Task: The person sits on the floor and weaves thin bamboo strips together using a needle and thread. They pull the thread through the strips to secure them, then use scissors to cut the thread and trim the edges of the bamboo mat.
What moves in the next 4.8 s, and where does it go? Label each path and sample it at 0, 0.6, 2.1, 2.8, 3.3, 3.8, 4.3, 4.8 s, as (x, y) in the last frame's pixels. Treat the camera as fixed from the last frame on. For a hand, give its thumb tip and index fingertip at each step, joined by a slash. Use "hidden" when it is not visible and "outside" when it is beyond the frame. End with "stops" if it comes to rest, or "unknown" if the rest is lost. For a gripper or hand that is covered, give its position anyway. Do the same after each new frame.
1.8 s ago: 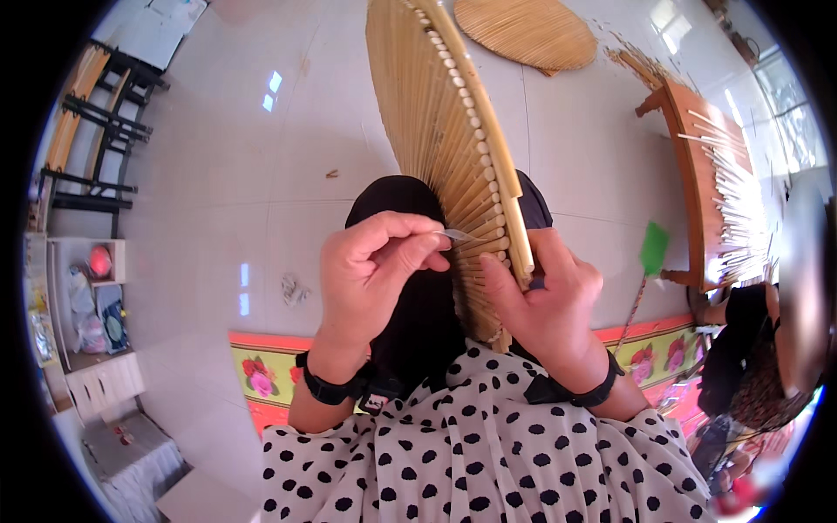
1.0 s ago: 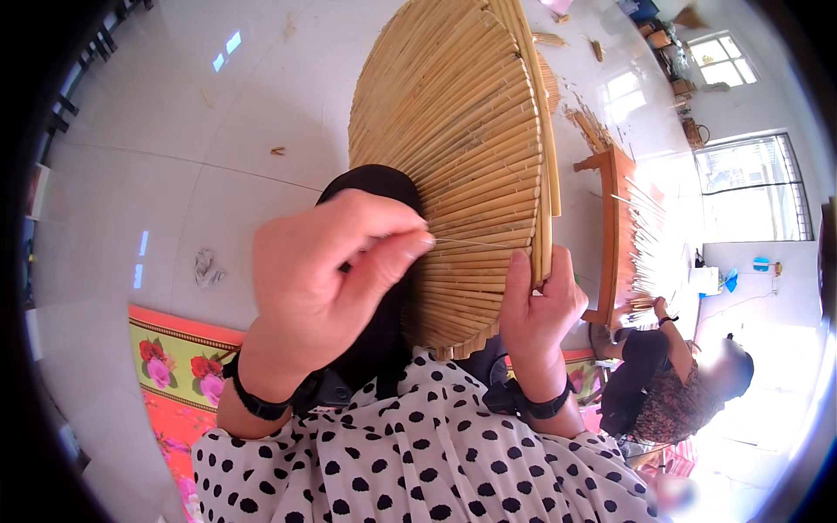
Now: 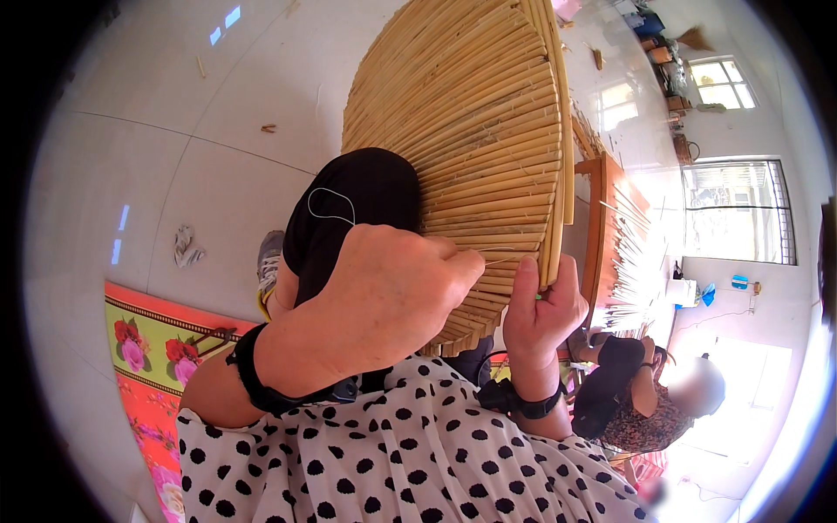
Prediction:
round bamboo mat: (471, 157) (470, 159) (452, 140) (397, 153) (385, 148) (375, 143) stops
needle with white thread: (492, 259) (491, 260) (416, 254) hidden hidden hidden hidden hidden
left hand: (446, 280)/(463, 264) (446, 276)/(462, 262) (374, 262)/(406, 250) (288, 289)/(298, 281) (274, 301)/(282, 284) (265, 302)/(278, 287) (267, 301)/(282, 286) (257, 308)/(271, 291)
right hand: (522, 258)/(535, 259) (521, 258)/(532, 264) (453, 301)/(481, 250) (419, 345)/(421, 291) stops

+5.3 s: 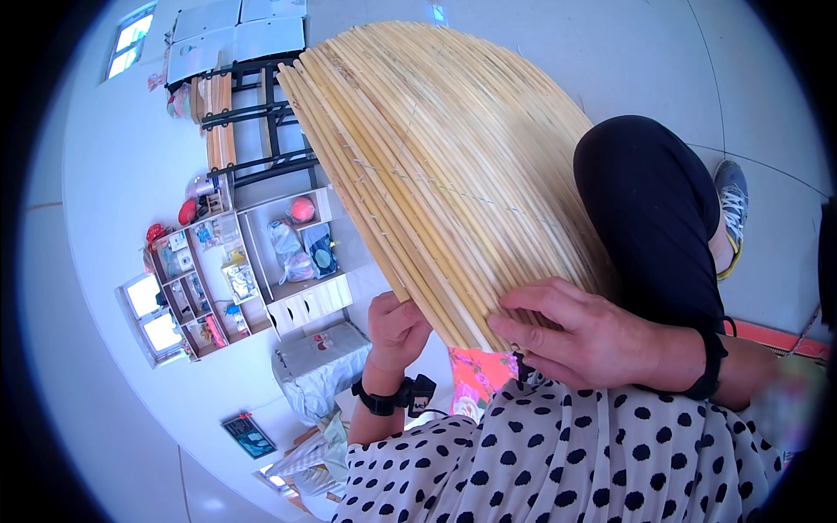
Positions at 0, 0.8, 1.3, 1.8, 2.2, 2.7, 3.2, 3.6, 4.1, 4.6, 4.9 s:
round bamboo mat: (455, 187) (459, 186) (457, 185) (459, 185) (454, 188) (461, 179) (525, 168) (488, 171) (478, 162) (463, 167) (497, 165)
needle with white thread: hidden hidden hidden hidden hidden hidden (513, 272) (546, 260) (564, 245) (538, 256) (462, 277)
left hand: (441, 310)/(441, 300) (438, 306)/(441, 295) (442, 307)/(442, 296) (445, 305)/(444, 295) (443, 308)/(444, 297) (451, 301)/(449, 294) (501, 266)/(497, 259) (538, 263)/(525, 262) (552, 257)/(541, 256) (527, 275)/(517, 276) (443, 265)/(440, 268)
right hand: (532, 353)/(497, 322) (535, 351)/(499, 321) (531, 351)/(497, 311) (534, 356)/(494, 307) (530, 358)/(484, 312) (538, 351)/(494, 309) (580, 340)/(584, 272) (598, 310)/(622, 249) (603, 250)/(632, 228) (600, 248)/(628, 271) (635, 235)/(665, 264)

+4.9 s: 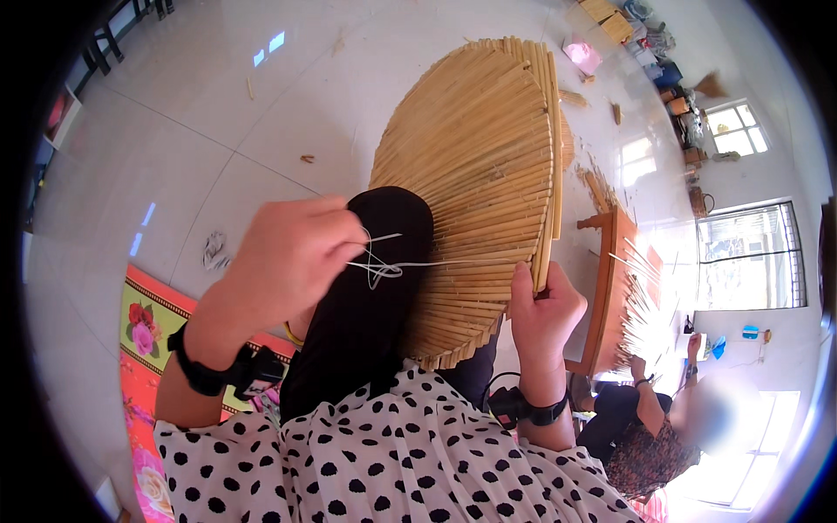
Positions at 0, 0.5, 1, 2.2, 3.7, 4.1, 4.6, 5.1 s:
round bamboo mat: (473, 194) (468, 201) (468, 201) (472, 193) (475, 192) (483, 190) (429, 184) (385, 191)
needle with white thread: (382, 261) (361, 297) (421, 303) (483, 270) (491, 268) (487, 270) (400, 275) hidden
left hand: (350, 244)/(351, 244) (320, 313)/(327, 308) (394, 308)/(403, 304) (457, 278)/(461, 273) (452, 276)/(466, 268) (449, 276)/(466, 267) (374, 286)/(395, 273) (313, 300)/(322, 287)
right hand: (517, 267)/(527, 285) (568, 294)/(584, 276) (559, 291)/(575, 269) (511, 277)/(524, 282) (506, 279)/(521, 281) (495, 282)/(511, 281) (415, 326)/(457, 267) (412, 362)/(420, 305)

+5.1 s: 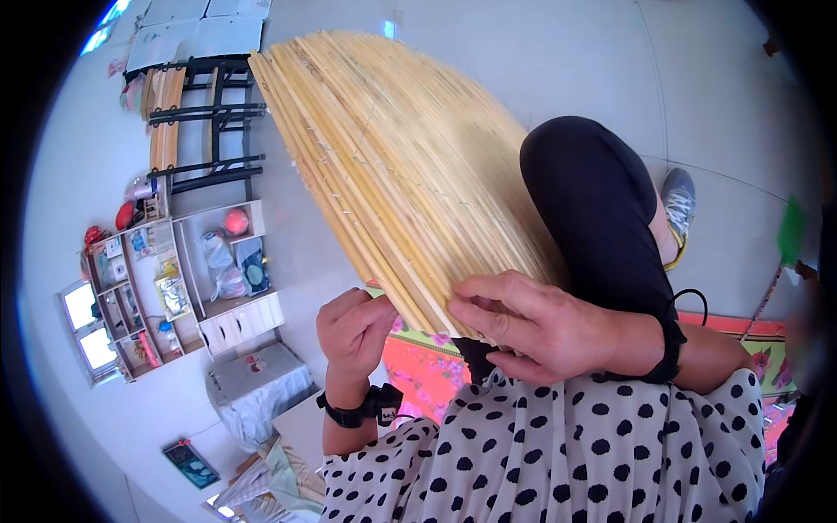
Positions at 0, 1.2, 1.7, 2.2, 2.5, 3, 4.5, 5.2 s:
round bamboo mat: (418, 183) (418, 203) (424, 202) (413, 200) (417, 190) (419, 188) (437, 175) (422, 159)
needle with white thread: hidden hidden hidden hidden hidden hidden (464, 257) (504, 219)
left hand: (403, 303)/(397, 295) (376, 308)/(372, 309) (375, 306)/(374, 307) (378, 307)/(378, 304) (388, 305)/(390, 299) (392, 306)/(392, 297) (435, 276)/(425, 278) (464, 263)/(458, 263)
right hand: (498, 347)/(458, 303) (552, 350)/(504, 337) (550, 347)/(514, 337) (560, 346)/(532, 336) (560, 340)/(522, 322) (559, 343)/(513, 328) (497, 272)/(500, 235) (504, 228)/(526, 224)

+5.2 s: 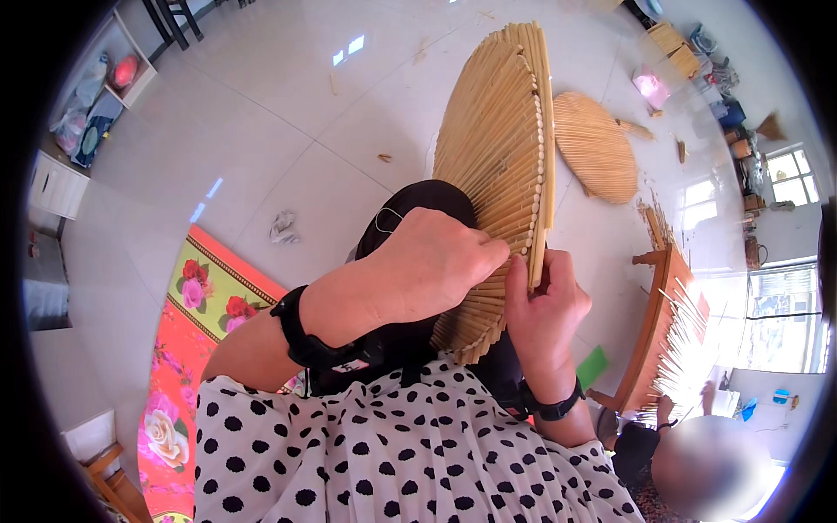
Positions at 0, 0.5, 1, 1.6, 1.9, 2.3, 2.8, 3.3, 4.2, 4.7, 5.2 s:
round bamboo mat: (497, 183) (513, 202) (518, 196) (517, 192) (518, 192) (518, 192) (518, 193) (525, 193) stops
needle with white thread: (513, 252) (424, 253) stops
green-handled scissors: hidden (305, 373) (305, 373) (305, 373) (303, 371) (288, 361) (394, 274) (483, 279) (486, 268) (486, 269) (480, 256)
left hand: (472, 265)/(472, 262) (305, 249)/(310, 233) (286, 351)/(278, 337) (312, 393)/(300, 385) (314, 396)/(303, 389) (298, 367)/(291, 362) (399, 340)/(402, 293) (448, 346)/(444, 313) (441, 319)/(450, 288) (449, 324)/(457, 303) (455, 324)/(461, 295)
right hand: (520, 257)/(537, 262) (569, 254)/(575, 260) (588, 248)/(600, 247) (562, 261)/(572, 270) (562, 266)/(573, 275) (559, 266)/(570, 275) (558, 266)/(569, 273) (568, 268)/(577, 273) stops

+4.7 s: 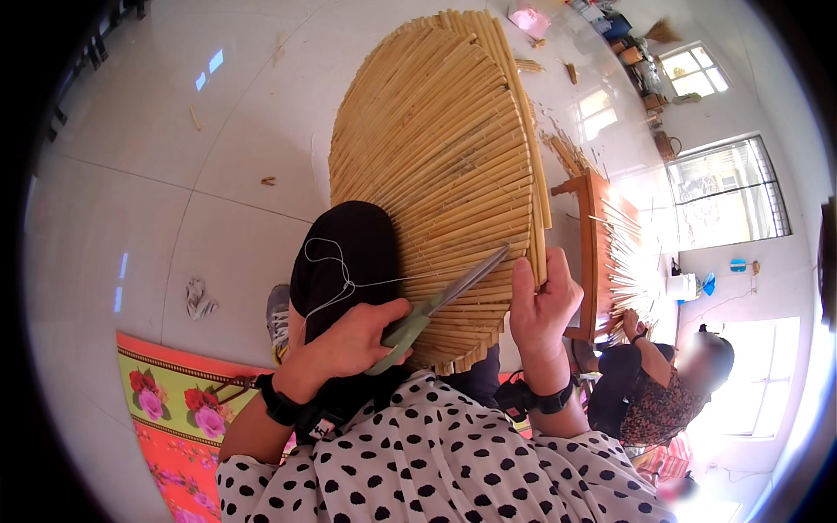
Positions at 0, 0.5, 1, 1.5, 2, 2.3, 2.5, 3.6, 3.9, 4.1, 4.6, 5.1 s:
green-handled scissors: (433, 305) (421, 298) (434, 302) (448, 315) (426, 323) (430, 321) (435, 317) (443, 311) (445, 308) (445, 307) (417, 302) (264, 402)
left hand: (407, 352)/(405, 327) (415, 355)/(408, 321) (410, 352)/(400, 323) (438, 380)/(448, 352) (396, 369)/(395, 337) (404, 368)/(394, 340) (414, 359)/(400, 336) (426, 352)/(414, 332) (430, 351)/(418, 330) (430, 351)/(418, 328) (423, 344)/(409, 327) (270, 429)/(262, 399)
right hand: (518, 259)/(528, 258) (518, 262)/(528, 263) (515, 262)/(527, 264) (511, 261)/(523, 260) (512, 260)/(524, 259) (514, 260)/(524, 260) (513, 258)/(523, 260) (510, 255)/(517, 259) (508, 257)/(516, 258) (509, 258)/(518, 260) (506, 256)/(516, 258) (538, 230)/(552, 200)

